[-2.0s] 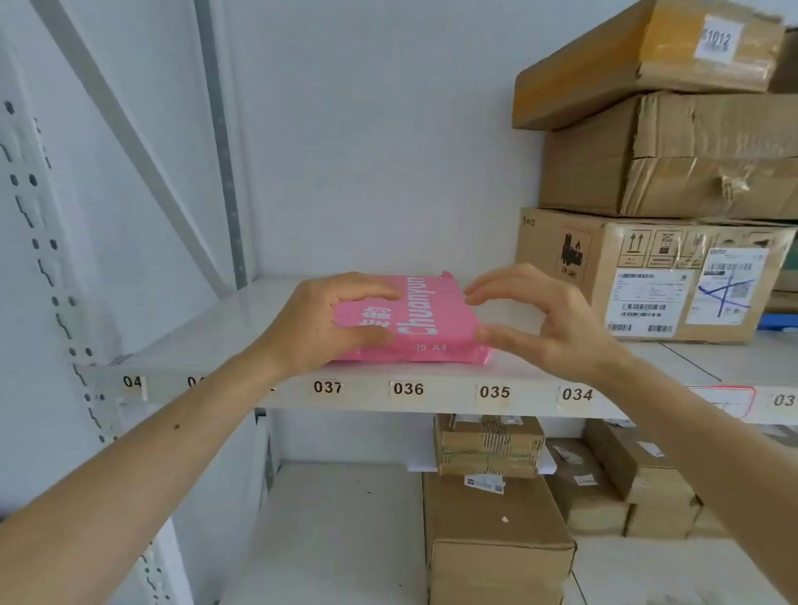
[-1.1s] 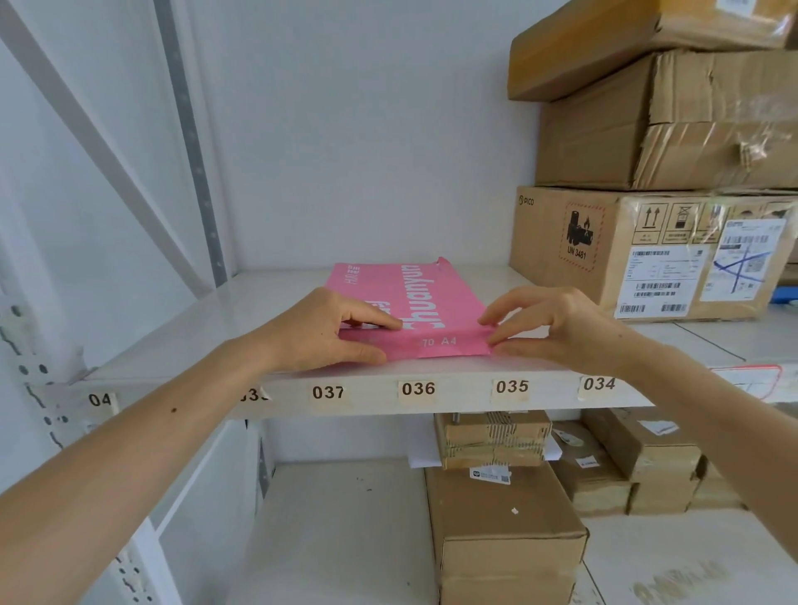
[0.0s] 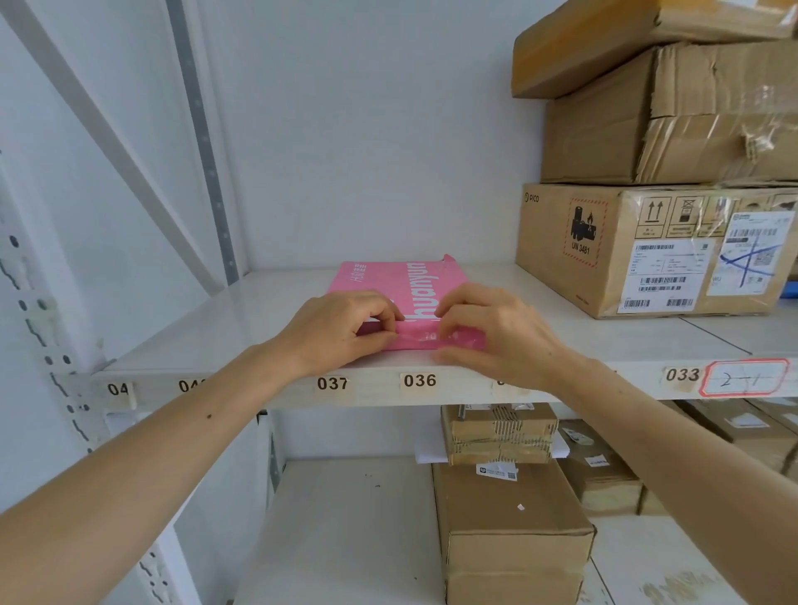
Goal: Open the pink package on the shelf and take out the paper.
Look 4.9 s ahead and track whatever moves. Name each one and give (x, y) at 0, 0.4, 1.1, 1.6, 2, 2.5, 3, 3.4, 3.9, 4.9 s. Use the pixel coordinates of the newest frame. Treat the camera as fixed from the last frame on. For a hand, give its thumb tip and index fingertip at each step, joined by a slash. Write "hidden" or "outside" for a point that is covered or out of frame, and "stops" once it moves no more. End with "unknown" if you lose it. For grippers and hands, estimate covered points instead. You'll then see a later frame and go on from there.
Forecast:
stack of white paper: hidden hidden hidden hidden hidden hidden (391, 332) (391, 332) (387, 331) (380, 351)
left hand: (394, 333)/(390, 335) (382, 345)/(374, 342) (381, 328)/(373, 328) (392, 316)/(376, 297) (373, 306)/(364, 304) (379, 320)/(401, 294) (388, 354)/(401, 291) (387, 359)/(401, 287) (387, 357)/(399, 288) (348, 316)/(355, 301)
right hand: (434, 352)/(444, 336) (432, 325)/(439, 326) (434, 313)/(440, 314) (441, 293)/(446, 298) (445, 314)/(432, 315) (434, 337)/(422, 337) (411, 324)/(420, 337) (405, 330)/(410, 319) (413, 320)/(420, 322) (425, 354)/(432, 359)

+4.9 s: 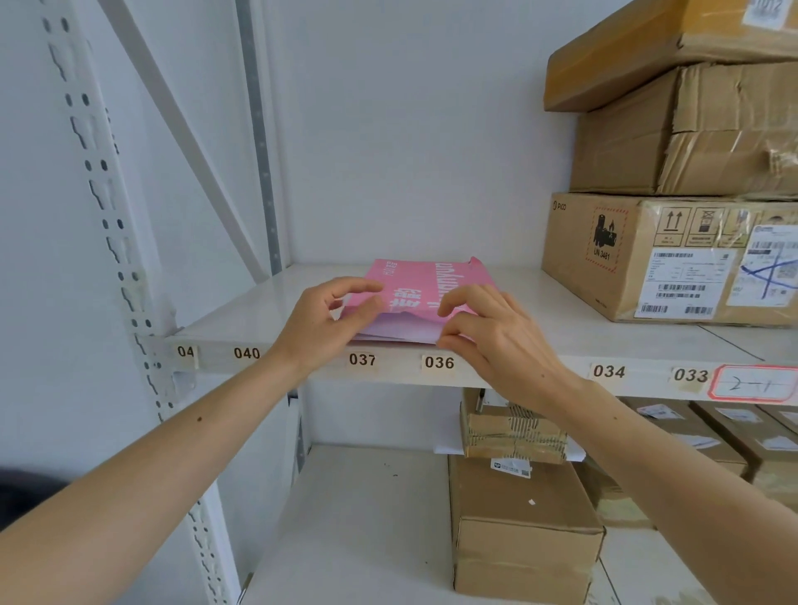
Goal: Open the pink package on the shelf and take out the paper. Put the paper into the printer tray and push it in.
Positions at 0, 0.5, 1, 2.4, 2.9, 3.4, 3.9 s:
stack of white paper: (405, 328) (406, 363) (426, 415) outside outside outside outside
left hand: (379, 300)/(386, 288) (338, 319)/(359, 354) (356, 406)/(360, 405) outside outside outside outside
right hand: (445, 337)/(451, 342) (448, 402)/(454, 406) (478, 401)/(514, 355) outside outside outside unknown

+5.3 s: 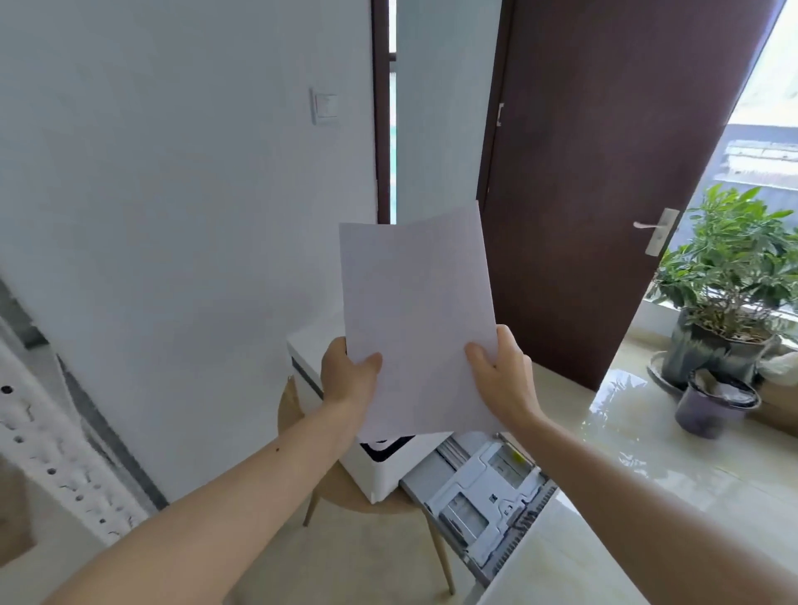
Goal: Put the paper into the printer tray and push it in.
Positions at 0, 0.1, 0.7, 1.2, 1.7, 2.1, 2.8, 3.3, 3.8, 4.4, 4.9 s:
stack of white paper: (419, 324) (422, 314) (394, 275) (389, 276) (386, 283) (397, 277) (486, 392) (530, 468) (521, 491) (490, 482) (480, 472)
left hand: (375, 355)/(368, 343) (385, 343)/(373, 333) (369, 310)/(367, 305) (371, 316)/(360, 316) (373, 327)/(363, 326) (382, 328)/(373, 326) (477, 443)/(467, 437) (527, 522)/(518, 514) (517, 536)/(506, 535) (482, 517)/(473, 517) (470, 511)/(470, 522)
right hand: (475, 347)/(479, 344) (479, 334)/(479, 331) (439, 297)/(441, 299) (427, 298)/(426, 296) (424, 309)/(422, 303) (436, 303)/(439, 300) (530, 401)/(529, 398) (576, 471)/(576, 470) (564, 494)/(558, 490) (528, 475)/(531, 480) (515, 461)/(513, 460)

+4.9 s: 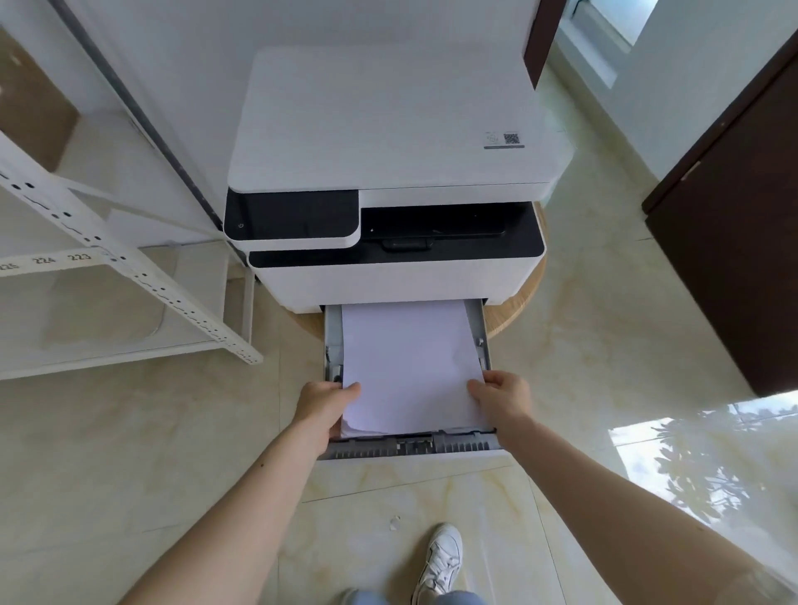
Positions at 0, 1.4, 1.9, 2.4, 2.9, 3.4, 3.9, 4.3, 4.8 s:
left hand: (361, 390)/(357, 400) (353, 423)/(335, 405) (361, 416)/(355, 405) (416, 439)/(414, 436) (410, 490)/(409, 452) (409, 472)/(411, 447) (435, 462)/(415, 428) (353, 385)/(331, 373) (342, 386)/(336, 376)
right hand: (471, 387)/(467, 384) (482, 410)/(488, 402) (482, 410)/(490, 401) (482, 408)/(490, 406) (484, 404)/(488, 405) (491, 402)/(488, 404) (487, 393)/(487, 390) (477, 381)/(483, 380) (477, 382)/(478, 378)

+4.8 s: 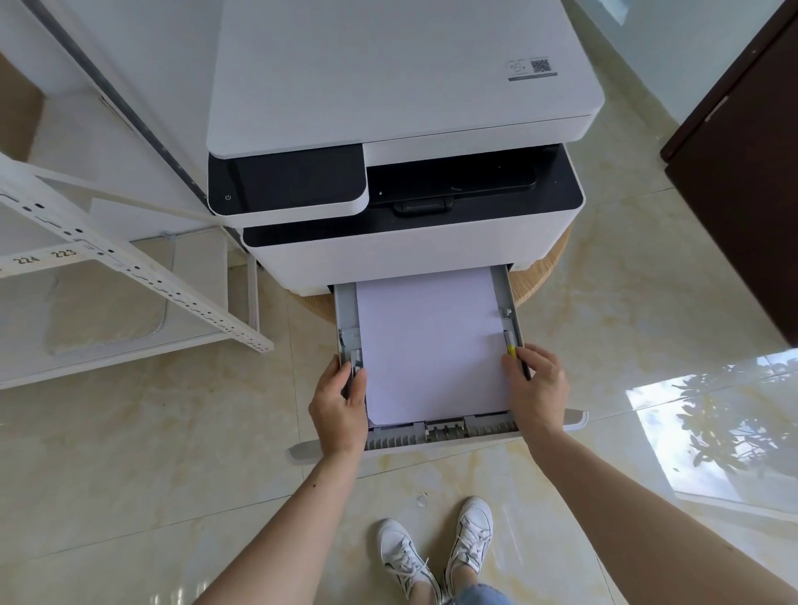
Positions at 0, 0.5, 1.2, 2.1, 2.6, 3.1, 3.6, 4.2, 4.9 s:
gray printer paper tray: (431, 361) (431, 361) (434, 362) (437, 358) (435, 355) (436, 350) (430, 325) (426, 303) (424, 291)
left hand: (360, 371)/(352, 360) (368, 373)/(355, 358) (398, 466)/(353, 363) (399, 459)/(355, 363) (394, 451)/(347, 358) (392, 444)/(346, 352) (382, 384)/(340, 310) (371, 333)/(291, 297) (342, 313)/(293, 277)
right hand: (508, 357)/(507, 352) (506, 356)/(510, 351) (494, 447)/(516, 360) (507, 440)/(518, 348) (507, 434)/(519, 343) (508, 426)/(518, 337) (490, 371)/(507, 294) (480, 324)/(536, 272) (485, 298)/(539, 244)

